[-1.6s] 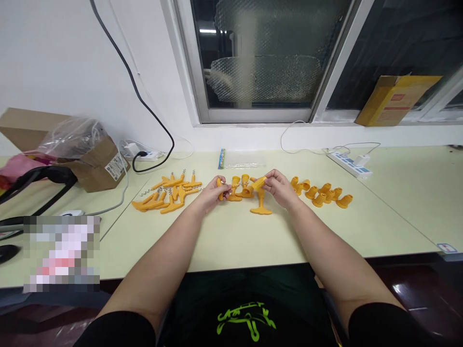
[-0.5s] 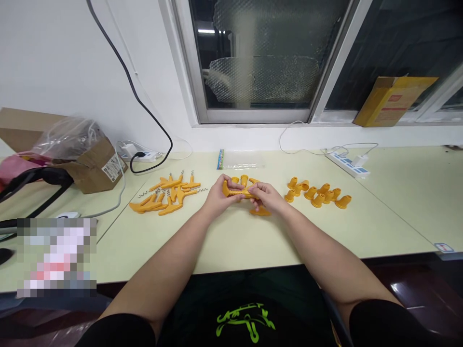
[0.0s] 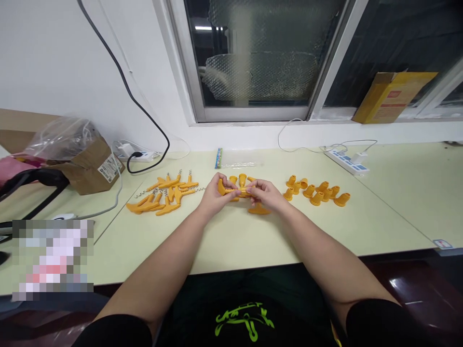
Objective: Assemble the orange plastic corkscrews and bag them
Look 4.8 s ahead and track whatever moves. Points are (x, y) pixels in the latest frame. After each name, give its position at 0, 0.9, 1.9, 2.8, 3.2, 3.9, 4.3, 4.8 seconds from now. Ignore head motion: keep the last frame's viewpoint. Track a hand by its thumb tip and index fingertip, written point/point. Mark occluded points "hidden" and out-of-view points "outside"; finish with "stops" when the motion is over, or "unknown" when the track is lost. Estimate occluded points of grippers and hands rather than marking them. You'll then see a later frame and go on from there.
orange plastic corkscrew sleeve: (245, 192) (221, 179) (225, 180) stops
orange plastic corkscrew sleeve: (288, 195) (288, 195) (259, 182) (247, 190) (251, 197) (241, 197) (248, 197) (241, 196)
left hand: (242, 193)/(227, 187) (222, 198)/(229, 186) (222, 185)/(223, 180) (240, 187)/(225, 188) (244, 197)/(227, 191) (241, 187)/(227, 188) (239, 185)/(229, 188) (236, 181)/(229, 184)
right hand: (246, 190)/(248, 190) (285, 190)/(289, 187) (260, 187)/(263, 179) (245, 196)/(248, 189) (246, 192)/(249, 194) (242, 195)/(247, 194) (243, 188)/(246, 198) (245, 190)/(248, 192)

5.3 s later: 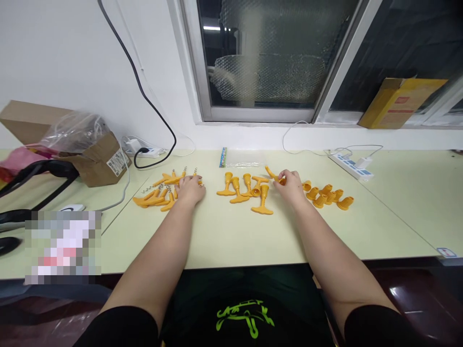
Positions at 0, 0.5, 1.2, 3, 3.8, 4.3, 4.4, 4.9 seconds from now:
orange plastic corkscrew sleeve: (282, 180) (272, 187) stops
orange T-handle corkscrew: (195, 177) (198, 181) (217, 173) (235, 187) (283, 177) stops
orange plastic corkscrew sleeve: (295, 185) (296, 187) (281, 175) (256, 194) (279, 185) stops
orange T-handle corkscrew: hidden hidden hidden (181, 191) (195, 187) (201, 185) (202, 183) (217, 182)
left hand: (204, 187)/(202, 179) (204, 185)/(202, 181) (220, 173)/(218, 173) (246, 189)/(236, 190) unknown
right hand: (275, 181)/(279, 180) (296, 179)/(299, 176) (278, 176)/(280, 172) (252, 186)/(251, 194) (276, 185)/(281, 181) (299, 189)/(297, 181) (298, 188)/(296, 180) (289, 184)/(291, 179)

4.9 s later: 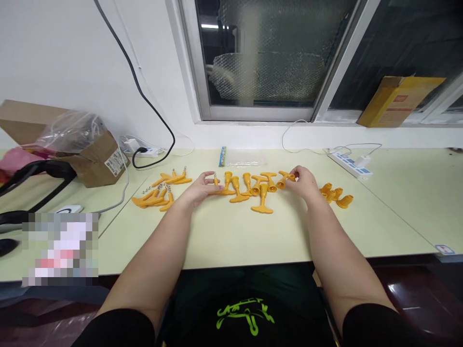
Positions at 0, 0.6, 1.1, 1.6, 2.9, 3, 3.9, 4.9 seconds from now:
orange T-handle corkscrew: (216, 181) (221, 189) (227, 183) (226, 183) (211, 189) stops
orange plastic corkscrew sleeve: (292, 176) (261, 180) (250, 188) (251, 187) (218, 176) stops
orange T-handle corkscrew: (182, 179) (182, 179) (182, 179) (182, 179) (182, 178) (182, 176) (214, 181) (229, 187)
orange plastic corkscrew sleeve: hidden hidden (289, 187) (289, 187) (288, 183) (288, 182) (258, 179) (251, 188)
left hand: (224, 188)/(215, 174) (232, 190)/(228, 185) (240, 184)/(234, 180) (243, 187)/(229, 183) (191, 185)/(189, 177) (190, 185)/(189, 177) (211, 173)/(212, 173) (240, 182)/(233, 183)
right hand: (288, 183)/(290, 178) (261, 184)/(262, 178) (249, 192)/(249, 187) (250, 190)/(252, 183) unknown

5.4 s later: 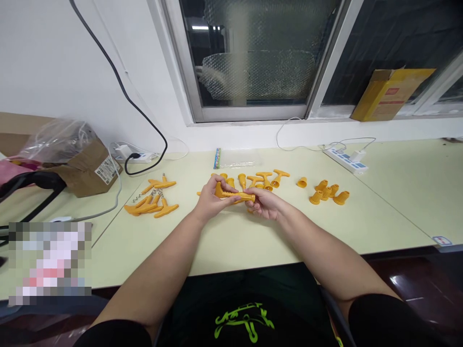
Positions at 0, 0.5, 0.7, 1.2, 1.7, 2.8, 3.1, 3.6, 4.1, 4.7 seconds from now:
orange T-handle corkscrew: (221, 192) (219, 190) (229, 195) (247, 180) (250, 176) hidden hidden hidden hidden hidden
orange plastic corkscrew sleeve: (247, 198) (244, 203) (247, 202) (257, 188) (261, 185) hidden hidden hidden hidden hidden
orange T-handle corkscrew: (166, 183) (166, 183) (166, 183) (169, 183) (184, 184) (212, 178) (215, 183) (224, 190) (228, 192) (233, 198)
orange plastic corkscrew sleeve: (302, 183) (302, 183) (302, 183) (302, 183) (302, 183) (274, 172) (254, 180) (248, 190) (251, 193) (254, 196)
left hand: (239, 199)/(224, 189) (236, 193)/(222, 190) (230, 190)/(226, 182) (189, 189)/(190, 182) (185, 188)/(185, 184) (219, 177)/(211, 179) (227, 184)/(216, 183) (238, 192)/(227, 190) (242, 197)/(228, 194) (245, 203)/(240, 199)
right hand: (242, 193)/(242, 198) (236, 197)/(240, 199) (240, 195)/(241, 199) (255, 194)/(255, 185) (255, 188)/(255, 176) (270, 176)/(272, 172) (256, 186)/(257, 177) (247, 196)/(245, 189) (244, 183)/(247, 193) (247, 186)/(251, 197)

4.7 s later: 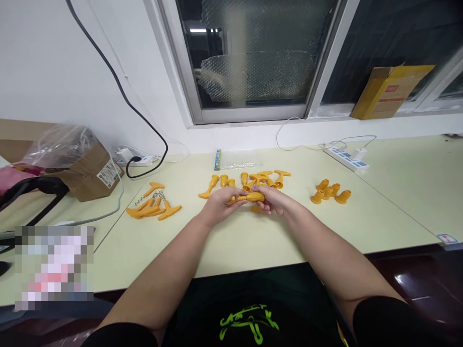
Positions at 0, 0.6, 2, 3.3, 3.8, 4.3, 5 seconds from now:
orange T-handle corkscrew: (234, 200) (258, 173) hidden hidden hidden hidden hidden
orange plastic corkscrew sleeve: (255, 197) (266, 179) hidden hidden hidden hidden hidden
orange T-handle corkscrew: (169, 211) (169, 211) (169, 211) (173, 221) (173, 222) (174, 223) (160, 219)
left hand: (246, 204)/(242, 200) (197, 202)/(189, 189) (165, 234)/(169, 218) (177, 230)/(183, 224) (177, 230)/(183, 224) (176, 231)/(181, 225) (159, 221)/(164, 214)
right hand: (248, 187)/(253, 198) (261, 180)/(263, 175) (325, 212)/(331, 195) unknown

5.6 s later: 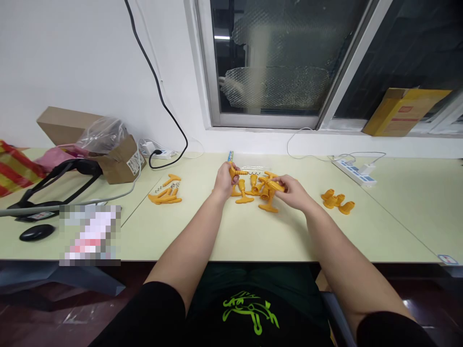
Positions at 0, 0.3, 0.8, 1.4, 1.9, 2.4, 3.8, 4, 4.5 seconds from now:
orange T-handle corkscrew: (234, 173) (227, 178) (236, 181) (241, 190) (238, 186) (238, 184) (278, 175) (274, 175) (273, 174)
orange plastic corkscrew sleeve: (274, 184) (266, 182) (258, 184) (259, 186) (258, 190) (259, 186) (279, 184) (277, 182) hidden
orange T-handle corkscrew: hidden hidden (175, 198) (175, 198) (175, 198) (175, 198) hidden hidden (209, 178)
left hand: (233, 165)/(233, 168) (237, 177)/(226, 177) (249, 183)/(236, 180) (252, 185)/(246, 186) (255, 191)/(242, 182) (254, 188)/(241, 181) (205, 183)/(195, 179) (202, 186)/(191, 184) (211, 186)/(208, 179)
right hand: (277, 193)/(275, 186) (267, 182)/(271, 176) (261, 188)/(265, 181) (264, 190)/(265, 182) (260, 185)/(267, 191) (260, 188)/(260, 181) (274, 182)/(283, 182) (274, 185)/(280, 182) (310, 183)/(318, 181)

